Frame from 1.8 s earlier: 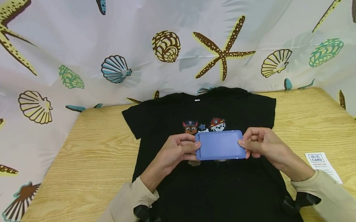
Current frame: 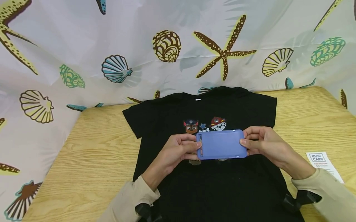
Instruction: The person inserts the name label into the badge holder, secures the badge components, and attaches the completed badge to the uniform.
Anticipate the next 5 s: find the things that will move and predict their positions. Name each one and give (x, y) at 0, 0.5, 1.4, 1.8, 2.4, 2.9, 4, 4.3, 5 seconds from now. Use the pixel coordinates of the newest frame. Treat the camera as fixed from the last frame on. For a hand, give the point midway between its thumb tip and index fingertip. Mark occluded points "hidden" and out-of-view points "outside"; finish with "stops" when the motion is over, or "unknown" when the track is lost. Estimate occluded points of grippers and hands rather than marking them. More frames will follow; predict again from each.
blue badge holder frame with clear window: (220, 146) (219, 145) (219, 145) (219, 145) (217, 143) (211, 140) stops
blue badge holder back cover: (224, 145) (224, 145) (225, 144) (225, 144) (225, 143) (220, 139) (225, 142) stops
left hand: (190, 140) (189, 141) (189, 140) (189, 140) (188, 139) (183, 137) stops

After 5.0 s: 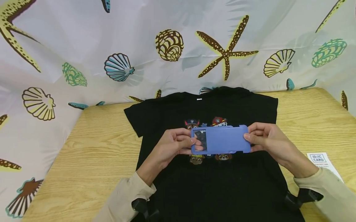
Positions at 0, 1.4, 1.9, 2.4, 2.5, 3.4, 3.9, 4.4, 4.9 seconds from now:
blue badge holder frame with clear window: (214, 141) (207, 135) (205, 133) (205, 132) (204, 132) (195, 124) stops
blue badge holder back cover: (228, 140) (233, 134) (235, 133) (235, 132) (235, 132) (242, 126) (243, 136) (237, 159) (234, 165)
left hand: (186, 136) (181, 131) (179, 130) (178, 129) (178, 129) (170, 123) stops
right hand: (228, 133) (233, 129) (234, 129) (235, 127) (235, 127) (242, 123) (242, 132) (236, 150) (232, 156)

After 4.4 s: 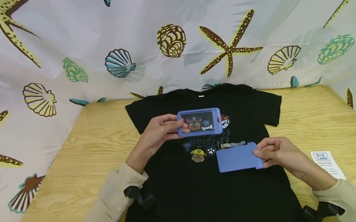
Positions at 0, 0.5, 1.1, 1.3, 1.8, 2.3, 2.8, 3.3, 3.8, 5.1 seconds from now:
blue badge holder back cover: (239, 158) (236, 164) (237, 167) (237, 166) (237, 167) (237, 165) (237, 165) (236, 164) (236, 166) (235, 166)
right hand: (238, 148) (233, 154) (234, 157) (235, 157) (234, 158) (235, 157) (234, 155) (236, 154) (237, 156) (235, 159)

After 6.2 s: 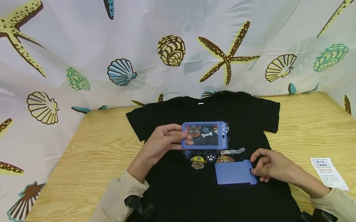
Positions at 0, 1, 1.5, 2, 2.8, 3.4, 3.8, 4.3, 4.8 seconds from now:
white ID card name label: (329, 173) (329, 173) hidden hidden (287, 148) (287, 138) (268, 134) (256, 144) (254, 149)
right hand: (234, 161) (289, 150) unknown

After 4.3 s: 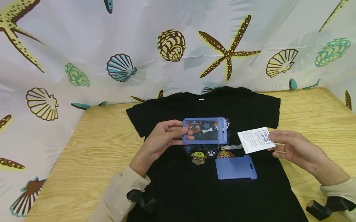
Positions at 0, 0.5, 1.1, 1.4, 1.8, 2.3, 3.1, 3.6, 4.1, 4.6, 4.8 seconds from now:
blue badge holder frame with clear window: (205, 131) (204, 131) (205, 132) (205, 132) (205, 133) (205, 133) (208, 137) (211, 139) stops
white ID card name label: (256, 140) (254, 145) (254, 145) (253, 145) (252, 151) (254, 153) (248, 143) (237, 137) (227, 137) stops
left hand: (178, 127) (177, 127) (178, 128) (178, 128) (178, 128) (178, 128) (181, 130) (184, 133) stops
right hand: (250, 133) (247, 136) (245, 138) (244, 138) (242, 141) (243, 141) (247, 141) (235, 136) (226, 136) stops

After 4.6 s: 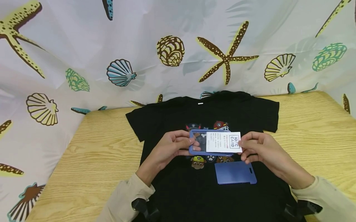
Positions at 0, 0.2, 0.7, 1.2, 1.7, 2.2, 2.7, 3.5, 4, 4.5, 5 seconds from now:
white ID card name label: (224, 142) (224, 142) (221, 143) (220, 143) (217, 141) (212, 142) (211, 143) (209, 140) stops
right hand: (223, 140) (223, 140) (221, 141) (221, 136) (220, 134) (214, 136) (215, 137) (226, 153) (228, 160) (229, 162) (230, 165)

